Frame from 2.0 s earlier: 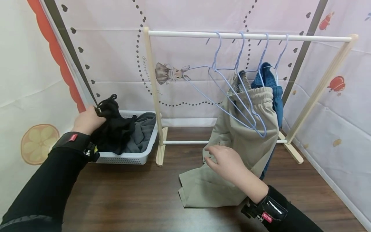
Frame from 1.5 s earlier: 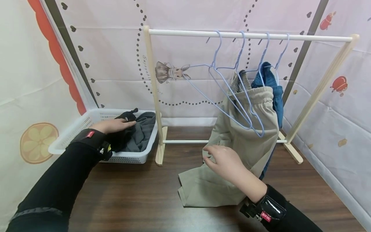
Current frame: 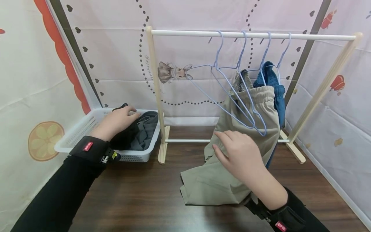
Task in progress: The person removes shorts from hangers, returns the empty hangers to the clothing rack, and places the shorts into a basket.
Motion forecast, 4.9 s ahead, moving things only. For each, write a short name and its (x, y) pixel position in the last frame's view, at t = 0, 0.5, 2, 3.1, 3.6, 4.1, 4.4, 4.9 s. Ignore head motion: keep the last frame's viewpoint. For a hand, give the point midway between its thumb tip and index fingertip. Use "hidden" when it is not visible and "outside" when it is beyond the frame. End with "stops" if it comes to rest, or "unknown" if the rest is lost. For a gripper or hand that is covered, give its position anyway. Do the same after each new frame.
khaki shorts: (235, 151) (235, 151) (243, 147) (243, 141) (244, 144) (241, 150) (239, 150) (236, 151)
blue wire hanger: (262, 80) (262, 80) (264, 80) (271, 80) (265, 88) (256, 97) (245, 101) (234, 109)
left hand: (134, 113) (150, 112) (169, 131) (171, 129) (168, 127) (163, 127) stops
right hand: (207, 137) (241, 113) (275, 106) (280, 111) (281, 118) (272, 121) (263, 125) (254, 130)

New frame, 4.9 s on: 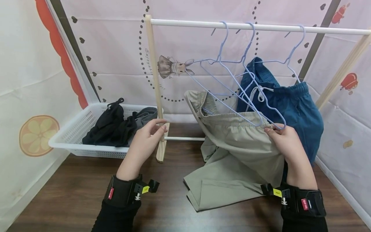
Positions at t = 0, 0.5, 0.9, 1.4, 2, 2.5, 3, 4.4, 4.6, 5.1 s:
khaki shorts: (239, 151) (234, 154) (230, 159) (224, 162) stops
blue wire hanger: (237, 106) (226, 115) (216, 123) (209, 127) (205, 127) (206, 121) (213, 121) (224, 125) stops
left hand: (159, 123) (159, 124) (157, 123) (156, 124) (154, 126) (153, 125) (154, 124) (161, 123) (157, 121) (149, 121)
right hand: (257, 129) (250, 134) (241, 137) (235, 141) (238, 140) (246, 134) (245, 129) (236, 128) (237, 128) (240, 128)

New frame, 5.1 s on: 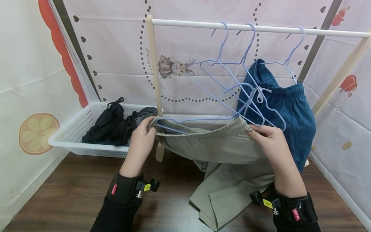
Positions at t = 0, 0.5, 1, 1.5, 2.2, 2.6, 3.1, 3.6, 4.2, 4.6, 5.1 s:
khaki shorts: (222, 161) (221, 164) (219, 167) (219, 168) (219, 169) (220, 169) (219, 169) (219, 169) (217, 173) stops
blue wire hanger: (226, 124) (226, 124) (221, 127) (220, 127) (207, 123) (200, 121) (187, 116) (180, 114) (175, 110) (182, 115) (185, 118)
left hand: (149, 120) (153, 124) (162, 125) (157, 124) (140, 116) (131, 114) (116, 111) (106, 111) (103, 110) (108, 110) (109, 111)
right hand: (239, 128) (238, 127) (236, 129) (233, 130) (232, 133) (233, 133) (240, 130) (243, 129) (241, 129) (229, 133) (226, 141)

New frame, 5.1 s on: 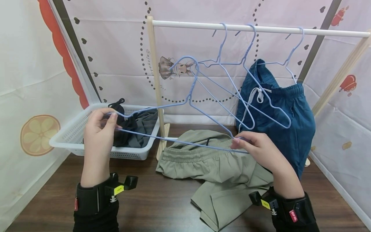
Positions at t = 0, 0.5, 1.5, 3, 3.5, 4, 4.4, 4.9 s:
blue wire hanger: (185, 119) (191, 116) (229, 91) (320, 89) (321, 85) (322, 82) (299, 78) (284, 72)
left hand: (110, 112) (115, 111) (122, 109) (147, 119) (151, 119) (152, 119) (154, 119) (156, 120)
right hand: (226, 142) (240, 136) (276, 122) (361, 132) unknown

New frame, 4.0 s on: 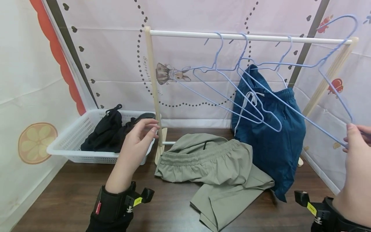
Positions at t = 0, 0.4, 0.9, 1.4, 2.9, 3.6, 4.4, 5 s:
khaki shorts: (216, 176) (216, 176) (216, 176) (216, 176) (216, 176) (216, 176) (216, 176) (210, 168)
blue wire hanger: (310, 87) (288, 83) (275, 78) (264, 83) (264, 86) (262, 89) stops
left hand: (150, 124) (152, 125) (155, 125) (157, 126) (162, 129) (175, 141) (181, 148) (176, 157)
right hand: (339, 122) (320, 115) (303, 103) (289, 103) (285, 110) (250, 121) (209, 141) (212, 143)

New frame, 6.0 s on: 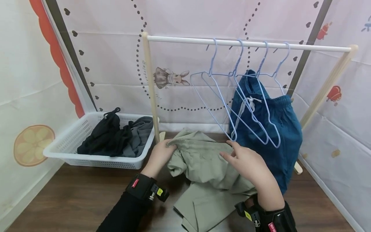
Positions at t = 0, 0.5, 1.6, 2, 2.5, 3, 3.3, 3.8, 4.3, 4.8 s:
khaki shorts: (206, 174) (190, 157) (181, 153) (185, 162) (186, 163) (187, 161) (188, 160) (188, 161) (186, 159) (181, 153)
left hand: (170, 141) (157, 117) (162, 122) (173, 138) (180, 159) (179, 160) (178, 159) (172, 158) (164, 152) (156, 141)
right hand: (216, 146) (218, 146) (216, 147) (215, 147) (213, 149) (214, 148) (212, 149) (208, 152) stops

